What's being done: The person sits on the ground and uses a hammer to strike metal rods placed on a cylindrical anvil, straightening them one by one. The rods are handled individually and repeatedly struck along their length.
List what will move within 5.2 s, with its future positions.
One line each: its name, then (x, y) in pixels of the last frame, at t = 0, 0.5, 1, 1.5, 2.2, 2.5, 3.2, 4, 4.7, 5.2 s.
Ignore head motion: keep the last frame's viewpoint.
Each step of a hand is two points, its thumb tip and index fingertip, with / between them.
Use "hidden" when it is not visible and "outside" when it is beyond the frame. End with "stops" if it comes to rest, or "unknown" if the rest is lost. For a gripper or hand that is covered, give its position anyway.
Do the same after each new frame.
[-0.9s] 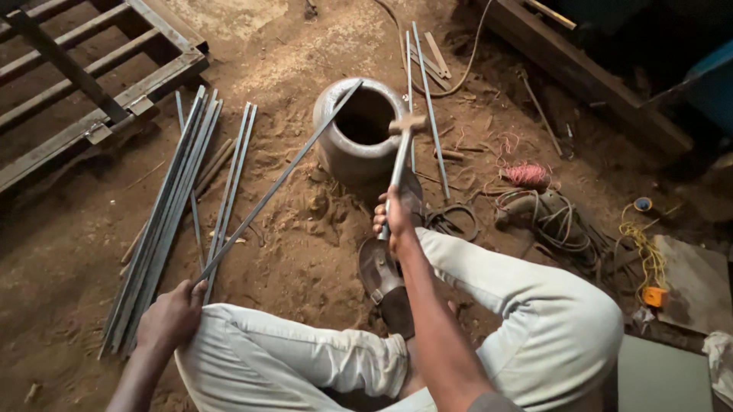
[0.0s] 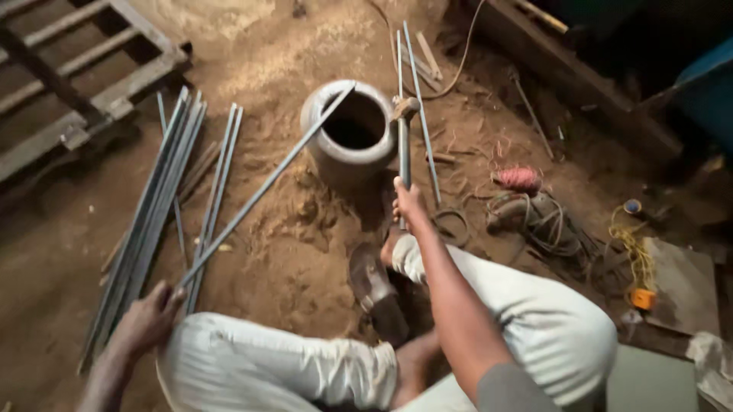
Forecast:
hammer with steel handle: (404, 154) (394, 172) (452, 229) (479, 220) (433, 230) (411, 235) (400, 249) (397, 245) (389, 250) (397, 204)
thin grey metal rod: (266, 187) (319, 196) (337, 118) (359, 100) (365, 108) (337, 175) (367, 209) (379, 211) (262, 172) (257, 178)
left hand: (183, 294)/(172, 292) (288, 322)/(291, 337) (335, 209)/(338, 223) (433, 215)/(418, 211) (280, 151)/(274, 155) (329, 275)/(328, 270) (385, 273)/(382, 260) (404, 268)/(396, 256) (178, 279)/(182, 274) (167, 273)/(162, 275)
right hand: (399, 178)/(399, 191) (382, 197)/(380, 208) (459, 254)/(440, 262) (484, 255)/(457, 252) (437, 273)/(414, 273) (417, 270)/(399, 275) (405, 267)/(398, 282) (393, 285)/(395, 276) (395, 269)/(383, 278) (388, 249)/(384, 246)

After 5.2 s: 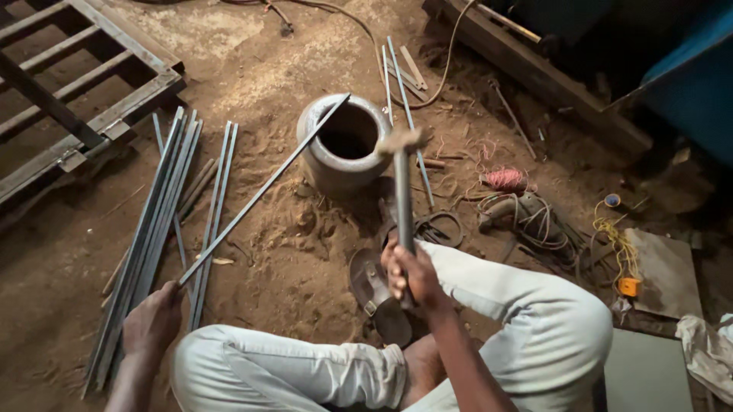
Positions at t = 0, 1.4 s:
hammer with steel handle: (403, 206) (394, 171)
thin grey metal rod: (262, 191) (335, 198)
left hand: (180, 289)/(174, 292) (317, 319)/(321, 324)
right hand: (398, 249)/(393, 246) (390, 206)/(391, 210)

